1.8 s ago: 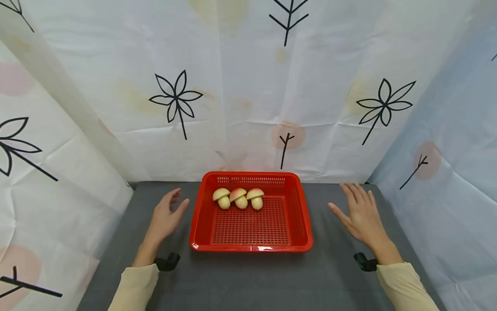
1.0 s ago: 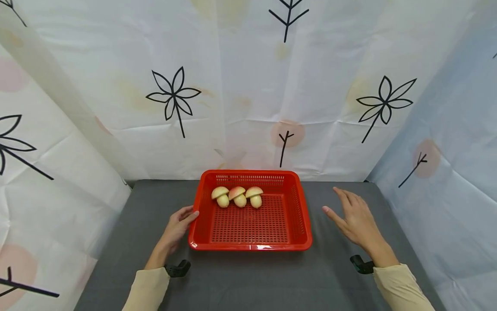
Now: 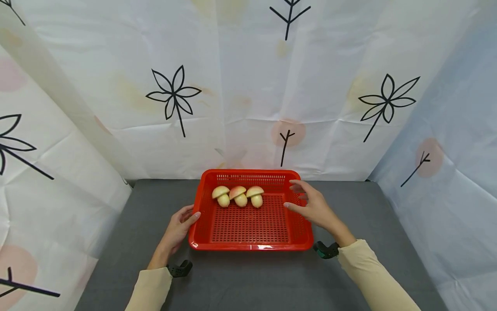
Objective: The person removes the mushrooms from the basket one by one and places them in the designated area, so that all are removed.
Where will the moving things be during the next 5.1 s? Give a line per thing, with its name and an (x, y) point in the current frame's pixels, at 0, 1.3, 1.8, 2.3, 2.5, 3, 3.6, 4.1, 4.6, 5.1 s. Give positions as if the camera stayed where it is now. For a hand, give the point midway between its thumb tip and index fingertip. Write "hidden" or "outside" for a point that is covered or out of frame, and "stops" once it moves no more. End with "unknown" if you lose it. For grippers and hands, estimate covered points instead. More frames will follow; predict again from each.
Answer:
cream toy mushroom: (256, 196) (256, 196) (255, 195) (257, 193) (257, 189) (271, 180) (315, 183) (330, 201) (329, 207) (328, 208)
right hand: (286, 194) (254, 194) (253, 196) (255, 193) (255, 190) (271, 181) (316, 184) (331, 201) (331, 208) (326, 190)

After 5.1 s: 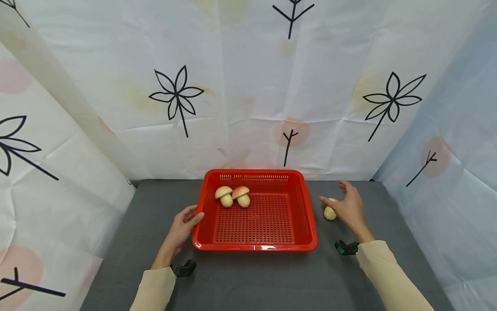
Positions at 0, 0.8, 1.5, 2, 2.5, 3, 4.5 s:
pink-capped toy mushroom: (242, 196) (242, 196) (241, 197) (239, 192) (248, 184) (274, 179) (346, 186)
right hand: (330, 190) (253, 188) (239, 198) (236, 193) (246, 185) (273, 181) (345, 188)

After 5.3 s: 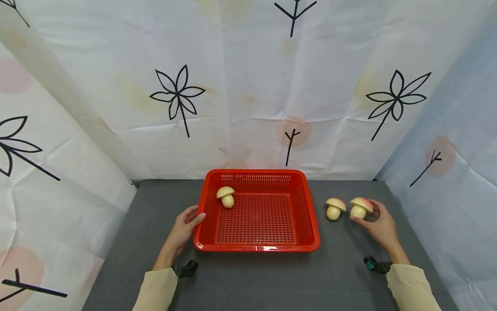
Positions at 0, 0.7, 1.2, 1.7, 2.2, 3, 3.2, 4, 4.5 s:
cream toy mushroom: (226, 197) (226, 197) (226, 197) (226, 197) (226, 197) (227, 194) (236, 193) (292, 188) (341, 191)
right hand: (362, 210) (361, 214) (334, 185) (250, 188) (223, 194) (226, 197) (235, 195) (291, 191) (342, 193)

